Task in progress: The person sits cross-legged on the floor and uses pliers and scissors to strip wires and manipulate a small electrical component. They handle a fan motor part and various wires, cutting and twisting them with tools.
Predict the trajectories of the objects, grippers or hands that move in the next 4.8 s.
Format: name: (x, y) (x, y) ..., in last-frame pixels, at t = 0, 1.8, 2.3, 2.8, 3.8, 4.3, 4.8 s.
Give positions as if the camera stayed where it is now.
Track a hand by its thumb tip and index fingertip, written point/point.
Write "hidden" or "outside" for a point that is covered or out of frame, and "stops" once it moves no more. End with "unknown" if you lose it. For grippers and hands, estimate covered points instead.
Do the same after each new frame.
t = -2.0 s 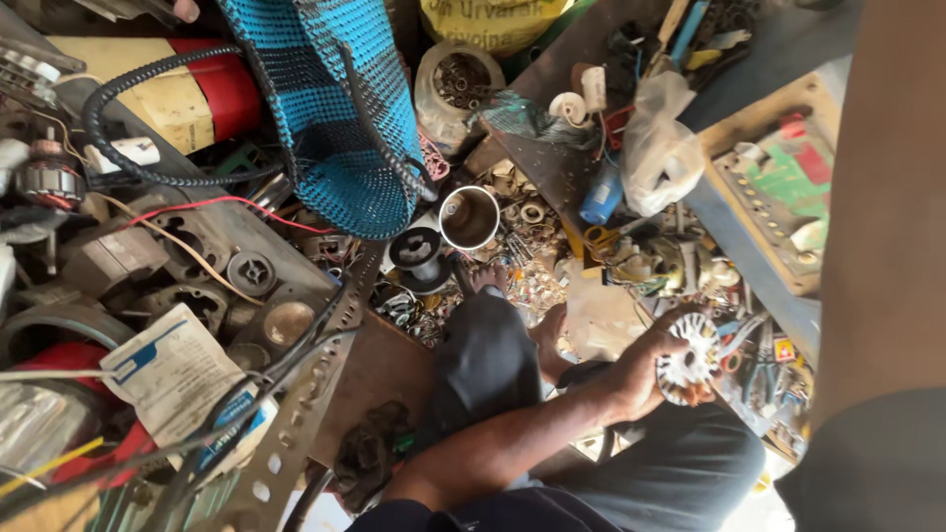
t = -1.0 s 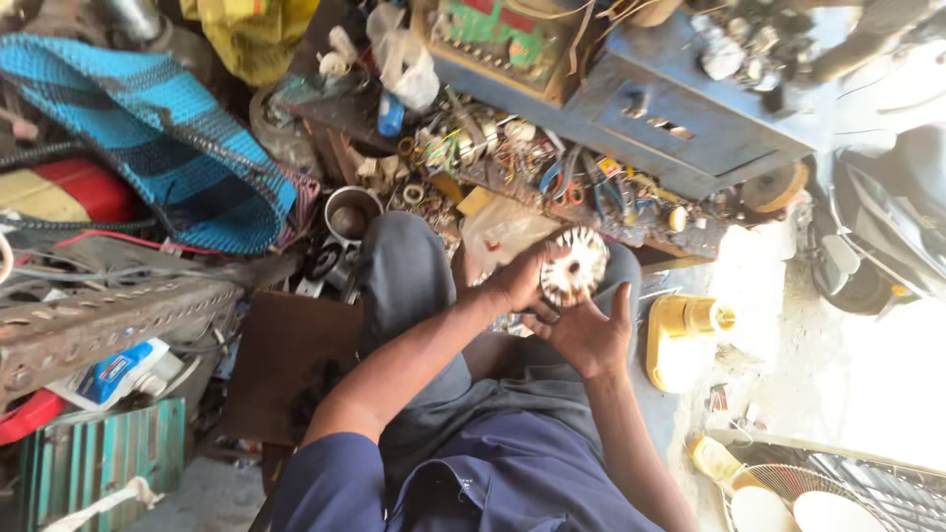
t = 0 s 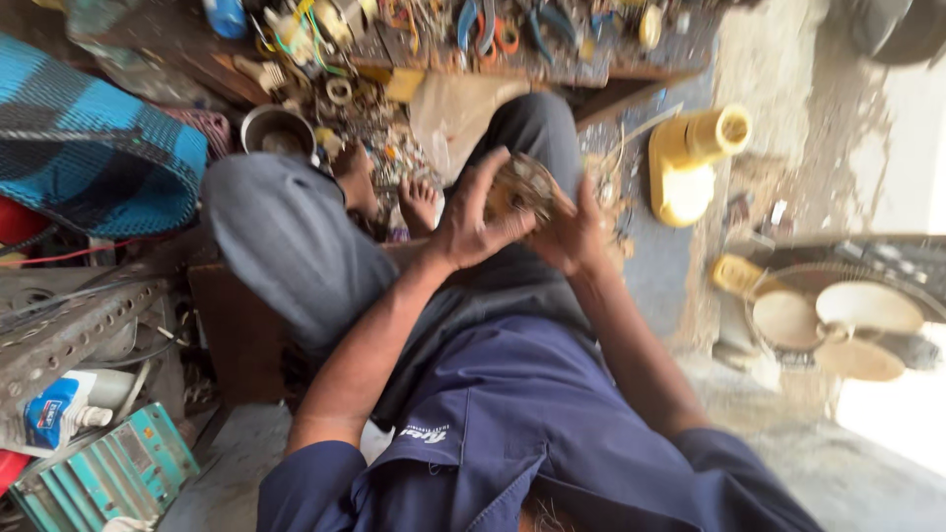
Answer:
round slotted fan motor stator: (520, 192) (417, 152) (422, 152) (424, 147) (433, 128) (429, 126) (418, 128)
pliers with dark teal handles: (544, 21) hidden hidden (524, 23) (529, 180) (472, 212) (466, 214)
small copper wire bundle: hidden (431, 173) (436, 173) (437, 171) (449, 144) (448, 145) (437, 148)
left hand: (530, 216)/(503, 152) (365, 140)/(408, 104) (371, 141)/(413, 104) (372, 135)/(417, 99) (387, 110)/(424, 80) (382, 112)/(421, 69) (380, 121)/(405, 55)

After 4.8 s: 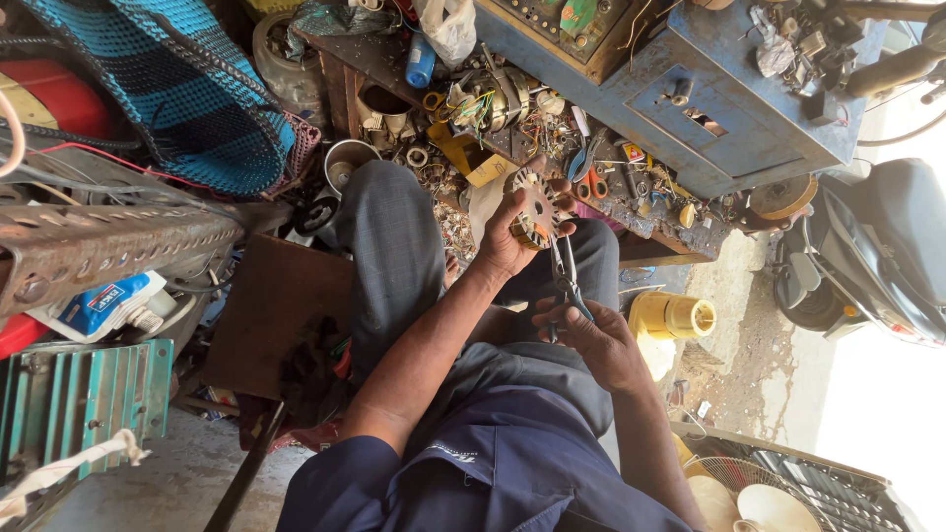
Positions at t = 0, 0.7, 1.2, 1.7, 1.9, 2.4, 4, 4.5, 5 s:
round slotted fan motor stator: (534, 211) (535, 211) (530, 216) (530, 212) (530, 212) (513, 212) (450, 213) (442, 212) (252, 321)
pliers with dark teal handles: (566, 284) (565, 286) (563, 292) (546, 283) (542, 265) (541, 259) hidden hidden hidden
left hand: (515, 194)/(543, 160) (517, 193)/(546, 167) (511, 197)/(542, 179) (518, 206)/(541, 169) (521, 205)/(541, 169) (524, 205)/(505, 164) (395, 208)/(452, 187) (392, 210)/(438, 188) (284, 335)/(223, 297)
right hand: (572, 311)/(549, 316) (571, 310)/(547, 320) (567, 322)/(544, 316) (554, 303)/(527, 310) (563, 276)/(547, 310) (538, 272)/(528, 296) unknown

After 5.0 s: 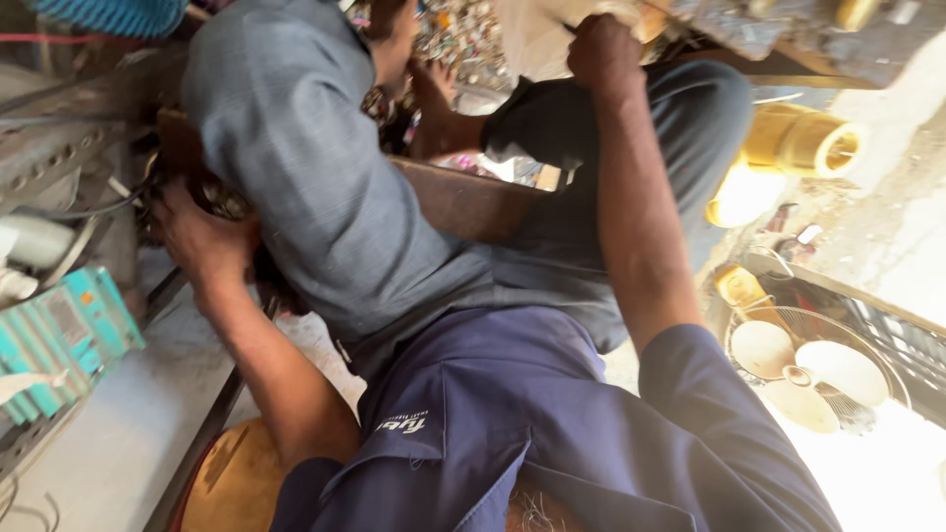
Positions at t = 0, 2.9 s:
left hand: (260, 206)/(177, 172) (560, 40)/(563, 8)
right hand: (579, 46)/(583, 37) outside

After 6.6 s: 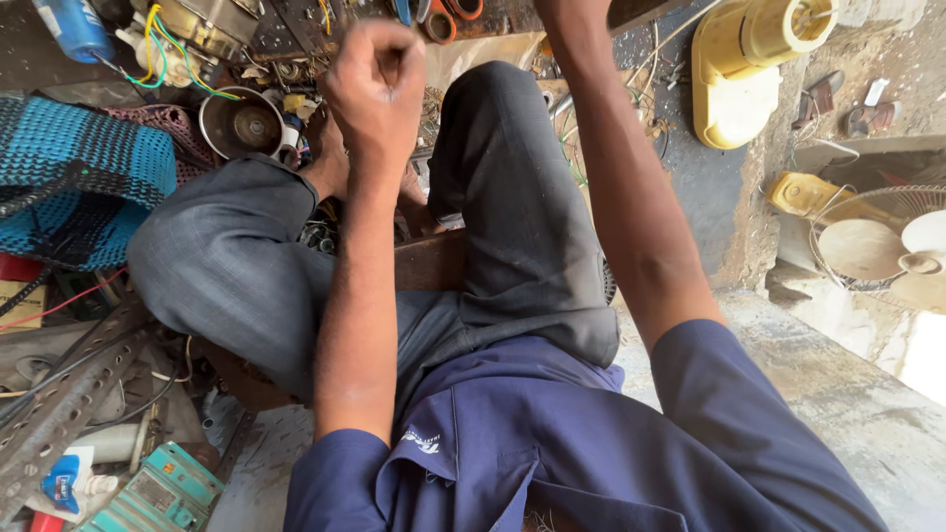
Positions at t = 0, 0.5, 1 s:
left hand: (417, 41)/(409, 44) (427, 70)/(416, 70) (318, 105)/(297, 101)

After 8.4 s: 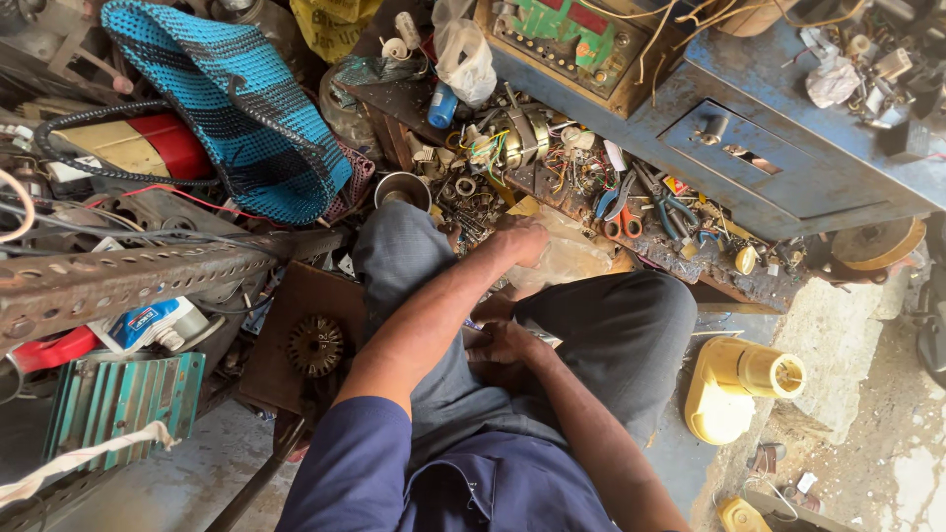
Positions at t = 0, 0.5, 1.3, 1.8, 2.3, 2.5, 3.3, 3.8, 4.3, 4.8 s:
left hand: (537, 267)/(531, 240) (533, 255)/(523, 237) (534, 263)/(528, 235) (403, 294)/(401, 267) (377, 344)/(294, 297) (382, 341)/(314, 303) (380, 330)/(375, 321) (378, 356)/(336, 328) (365, 333)/(316, 302) (345, 336)/(278, 315)
right hand: (452, 360)/(465, 321) (449, 347)/(473, 320) (453, 336)/(471, 311) (449, 334)/(468, 317) (450, 342)/(464, 324) (453, 343)/(465, 324) (462, 339)/(471, 321) (465, 342)/(467, 322) (466, 340)/(470, 323) (476, 340)/(477, 323)

